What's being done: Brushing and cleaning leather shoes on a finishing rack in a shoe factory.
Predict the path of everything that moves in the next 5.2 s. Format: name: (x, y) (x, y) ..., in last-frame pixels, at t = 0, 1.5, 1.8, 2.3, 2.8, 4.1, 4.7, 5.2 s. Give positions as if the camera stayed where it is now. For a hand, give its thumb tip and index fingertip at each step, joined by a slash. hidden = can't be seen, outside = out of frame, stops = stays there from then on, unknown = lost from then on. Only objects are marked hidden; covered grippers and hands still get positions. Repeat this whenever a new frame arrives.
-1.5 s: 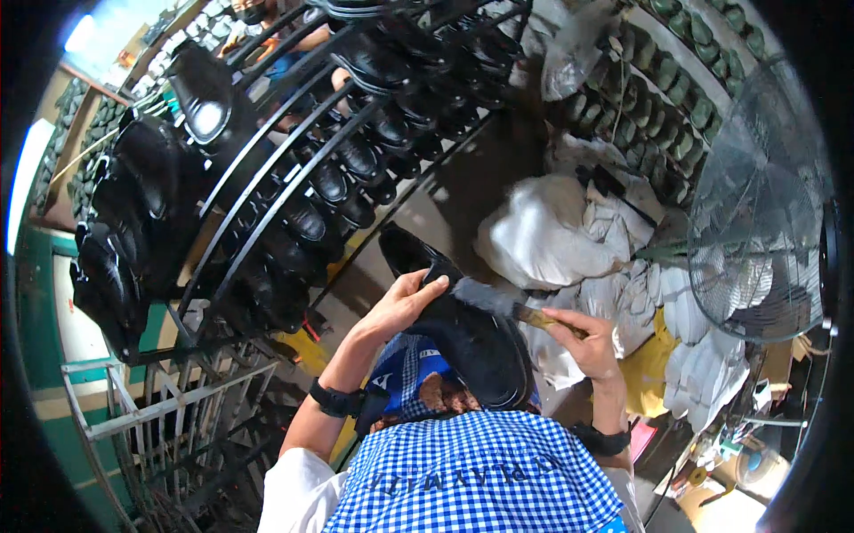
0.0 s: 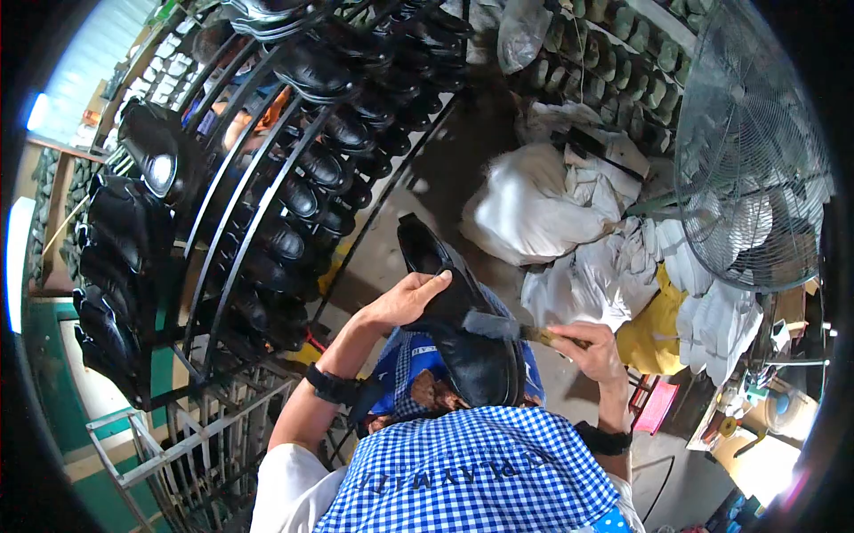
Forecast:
black leather shoe: (460, 317) (462, 323) (463, 326) (455, 321) (442, 280) (452, 243) (435, 252) (456, 242)
small brush with yellowish handle: (510, 329) (513, 337) (511, 334) (576, 289) (516, 272) (549, 262) (542, 267) (551, 269)
left hand: (448, 271)/(449, 307) (447, 277)/(420, 309) (446, 281)/(420, 313) (453, 290)/(430, 310) (437, 249)/(419, 284) (454, 276)/(447, 267) (449, 263)/(438, 277) (341, 231)/(351, 249)
right hand: (552, 342)/(549, 328) (552, 346)/(548, 332) (552, 340)/(547, 329) (571, 323)/(565, 312) (512, 324)/(524, 278) (505, 311)/(505, 287) (502, 312)/(503, 294) (517, 309)/(504, 313)

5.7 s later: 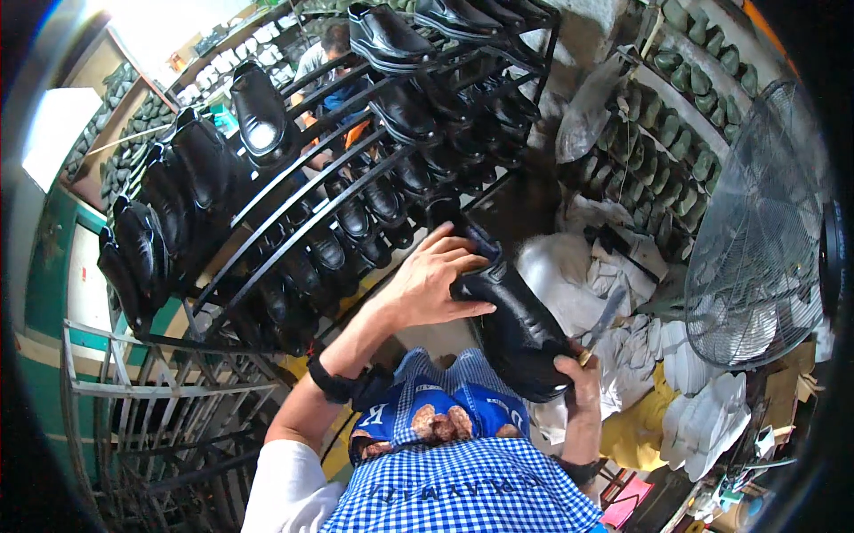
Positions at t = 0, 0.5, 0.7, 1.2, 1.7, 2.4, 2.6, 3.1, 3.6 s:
black leather shoe: (502, 301) (482, 314) (497, 293) (496, 285) (499, 290) (417, 275) (368, 229) (357, 174) (365, 155)
small brush with yellowish handle: (600, 324) (624, 300) (510, 324) (511, 318) (590, 288) (562, 311) (525, 311) (518, 288) (501, 285)
left hand: (484, 306)/(485, 261) (461, 279)/(449, 312) (462, 274)/(454, 309) (470, 287)/(476, 307) (452, 279)/(469, 287) (415, 275)/(393, 277) (365, 213)/(356, 202) (329, 147)/(324, 138) (359, 144)/(345, 136)
right hand: (559, 361)/(555, 338) (620, 339)/(618, 325) (538, 351)/(540, 341) (542, 346)/(542, 339) (590, 329)/(589, 328) (566, 338)/(560, 348) (532, 337)/(529, 343) (521, 309)/(518, 317) (502, 304)/(500, 308)

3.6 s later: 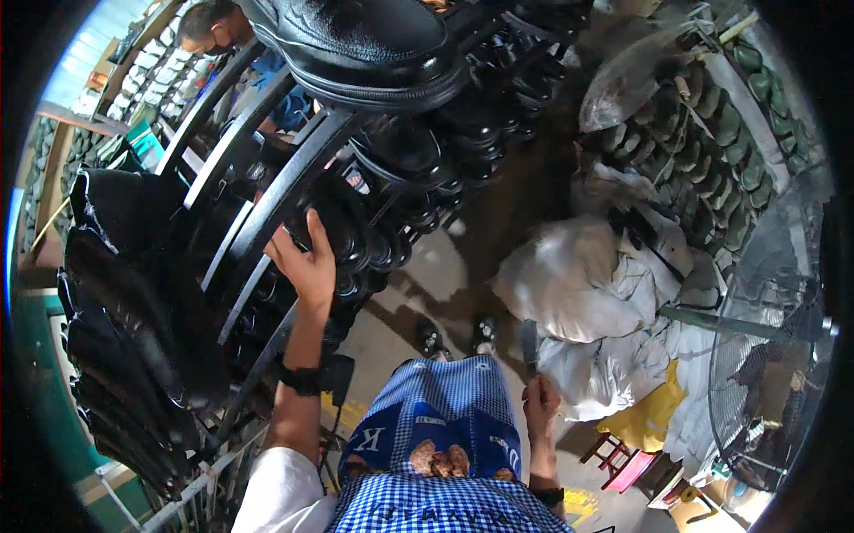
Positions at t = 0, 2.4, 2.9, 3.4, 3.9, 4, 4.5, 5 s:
black leather shoe: (327, 211) (422, 130) (415, 134) (411, 129) (423, 116) stops
small brush with yellowish handle: (530, 352) (435, 156) (421, 163) (414, 166) (497, 105) (502, 106) (484, 109) (525, 217)
left hand: (312, 217)/(284, 208) (400, 116)/(385, 96) (392, 102)/(372, 95) (388, 75)/(380, 67) (400, 98)/(395, 99) (398, 99)/(392, 104) (342, 99)/(344, 96) (438, 193)/(447, 215)
right hand: (532, 381)/(528, 380) (401, 180)/(438, 170) (395, 187)/(434, 174) (395, 191)/(433, 174) (471, 126)/(490, 128) (465, 126)/(484, 126) (462, 128)/(482, 123) (499, 233)/(503, 229)

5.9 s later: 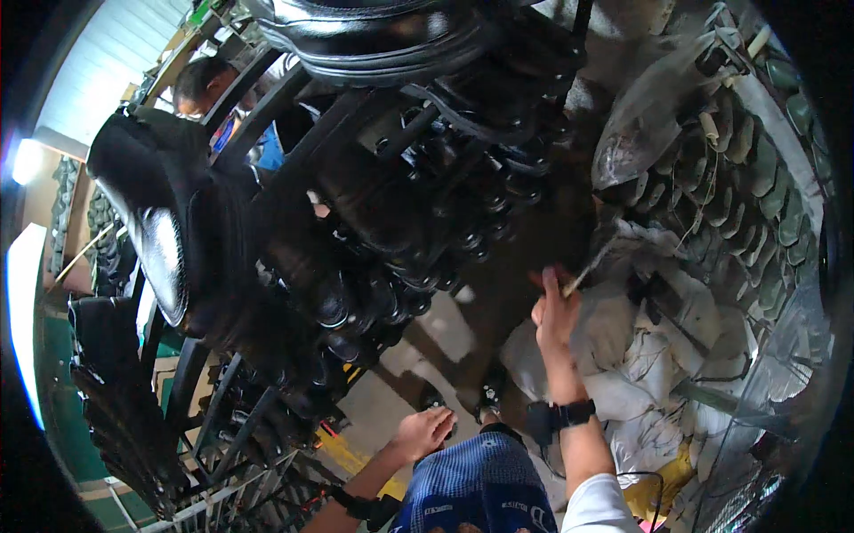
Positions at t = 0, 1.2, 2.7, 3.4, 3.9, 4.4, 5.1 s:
small brush with yellowish handle: (587, 269) (530, 100) (458, 210) (444, 241) (380, 361) (333, 342) (429, 390)
left hand: (452, 421)/(449, 414) (414, 83)/(422, 94) (469, 435)/(467, 431) (435, 438)/(438, 437) (368, 467)/(377, 469) (363, 490)/(371, 491) (359, 503)/(367, 503)
right hand: (550, 271)/(549, 268) (497, 120)/(526, 128) (434, 252)/(451, 227) (423, 247)/(438, 240) (351, 388)/(365, 362) (302, 352)/(327, 359) (411, 414)/(420, 412)

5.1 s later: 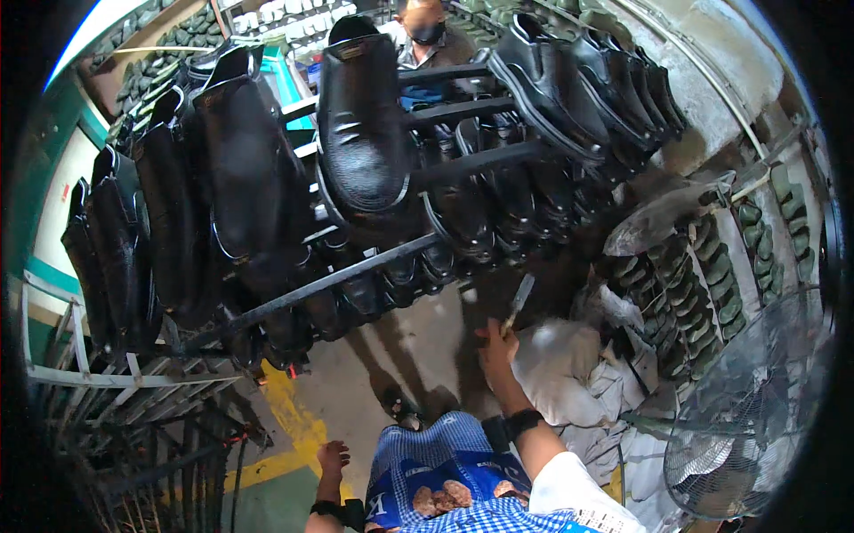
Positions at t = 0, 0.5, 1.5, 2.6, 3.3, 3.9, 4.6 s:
small brush with yellowish handle: (516, 302) (562, 375) (594, 294) (594, 185) (591, 188) (590, 197) (585, 189)
left hand: (334, 442)/(342, 443) (358, 455)/(365, 455) (356, 378)/(362, 382) (573, 153)/(572, 141) (571, 147)/(566, 139) (578, 160)/(567, 150) (565, 139)/(558, 130)
right hand: (493, 321)/(494, 326) (544, 383)/(544, 387) (578, 285)/(572, 289) (583, 182)/(587, 192) (582, 183)/(588, 192) (581, 191)/(585, 200) (575, 182)/(578, 193)

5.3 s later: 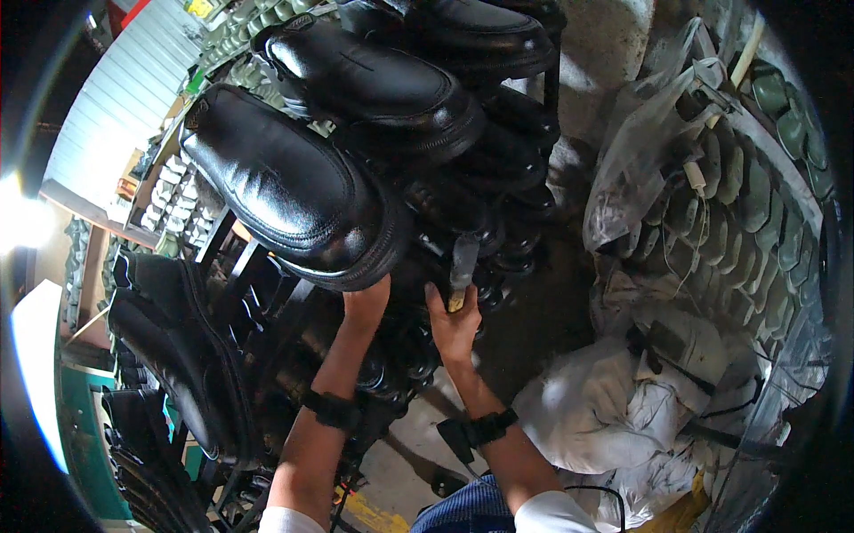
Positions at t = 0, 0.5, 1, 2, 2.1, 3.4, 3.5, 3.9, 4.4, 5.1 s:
small brush with yellowish handle: (462, 272) (466, 274) (463, 276) (455, 279) (448, 281) (448, 289) (438, 289) (452, 288) hidden hidden
left hand: (384, 245)/(370, 233) (383, 237)/(379, 234) (388, 259)/(385, 263) (404, 231)/(376, 203) (390, 216)/(375, 195) (375, 226)/(370, 216) (367, 228)/(363, 218) (345, 280)/(340, 262) (442, 372)/(445, 344) (445, 482)/(454, 470)
right hand: (431, 287)/(462, 276) (435, 287)/(459, 278) (437, 287)/(460, 280) (420, 303)/(456, 281) (419, 303)/(455, 283) (425, 306)/(462, 285) (419, 305)/(458, 284) (423, 306)/(458, 285) (566, 199)/(569, 173) (581, 177)/(569, 163)

